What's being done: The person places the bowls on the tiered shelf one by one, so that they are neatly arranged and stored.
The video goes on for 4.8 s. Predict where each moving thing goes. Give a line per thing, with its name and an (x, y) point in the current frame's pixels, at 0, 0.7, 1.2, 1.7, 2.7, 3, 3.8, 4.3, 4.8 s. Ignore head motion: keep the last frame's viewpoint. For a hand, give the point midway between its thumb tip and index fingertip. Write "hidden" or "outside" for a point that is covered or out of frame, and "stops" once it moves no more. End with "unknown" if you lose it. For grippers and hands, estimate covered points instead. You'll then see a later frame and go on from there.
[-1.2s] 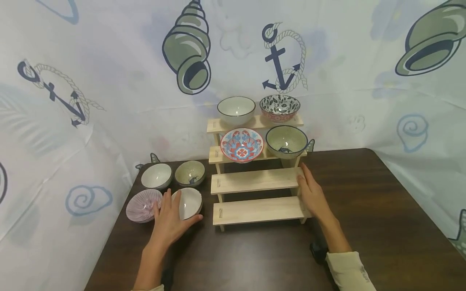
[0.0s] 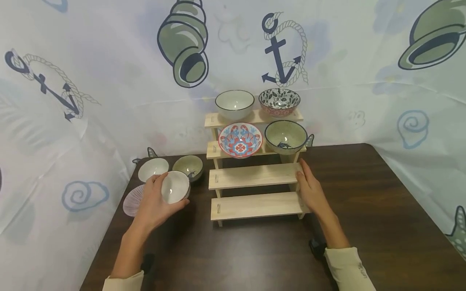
white bowl with dark rim and patterned outside: (174, 188) (171, 181) (171, 182) (172, 184) (191, 189) (200, 192) (221, 194) (230, 194) (242, 192)
left hand: (172, 187) (169, 179) (169, 179) (170, 181) (191, 187) (199, 191) (219, 194) (228, 194) (239, 193)

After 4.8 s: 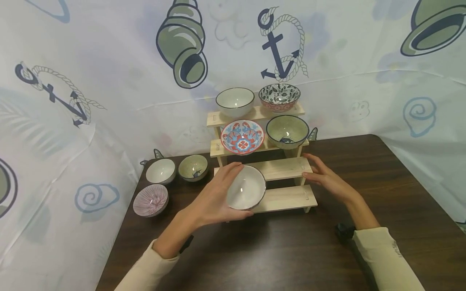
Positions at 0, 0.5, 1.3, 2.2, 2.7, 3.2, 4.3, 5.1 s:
white bowl with dark rim and patterned outside: (245, 188) (255, 187) (268, 185) (281, 180) (286, 176) (288, 172) (292, 166) (293, 165)
left hand: (242, 189) (252, 189) (265, 187) (277, 182) (281, 179) (284, 174) (289, 169) (289, 167)

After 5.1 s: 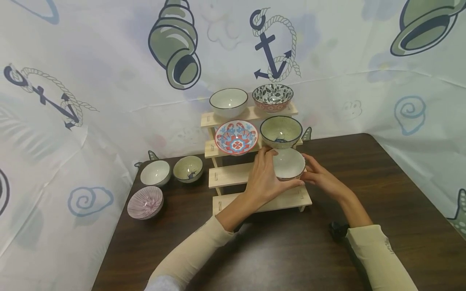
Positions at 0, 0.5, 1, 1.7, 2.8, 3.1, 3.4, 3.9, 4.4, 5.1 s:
left hand: (283, 167) (276, 168) (267, 174) (249, 182) (225, 183) (215, 179) (204, 175) (194, 172) (192, 168) (193, 165)

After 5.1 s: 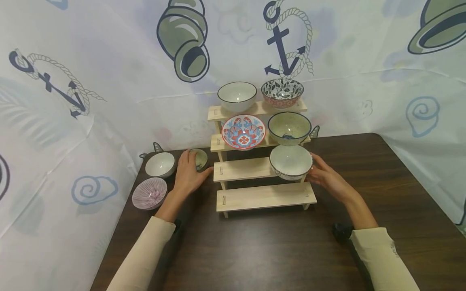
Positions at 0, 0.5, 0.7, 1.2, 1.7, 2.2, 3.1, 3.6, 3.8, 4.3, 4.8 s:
left hand: (199, 160) (200, 158) (199, 159) (195, 158) (196, 159) (196, 161) (187, 159) stops

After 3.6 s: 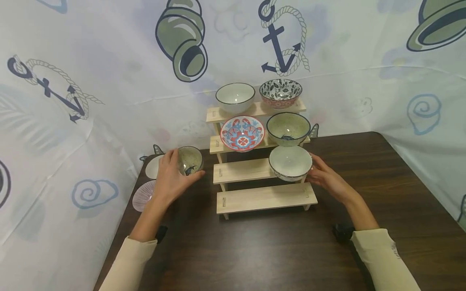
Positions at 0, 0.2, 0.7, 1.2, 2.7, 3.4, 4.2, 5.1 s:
olive green bowl with blue fish design: (187, 161) (186, 161) (183, 163) (183, 162) (183, 165) (190, 173) (206, 182) (226, 187)
left hand: (185, 160) (184, 159) (182, 161) (182, 160) (182, 163) (192, 171) (207, 183) (228, 190)

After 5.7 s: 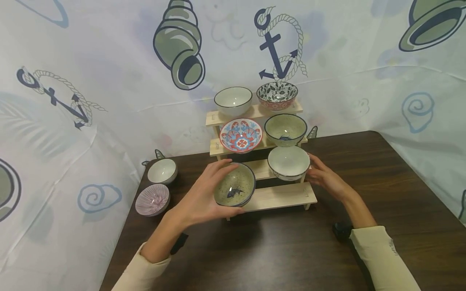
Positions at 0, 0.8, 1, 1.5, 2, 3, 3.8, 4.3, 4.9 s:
olive green bowl with blue fish design: (234, 185) (239, 181) (240, 180) (245, 176) (244, 172) stops
left hand: (235, 188) (240, 182) (241, 182) (245, 179) (244, 174) (247, 172) (246, 172) (237, 173) (219, 173)

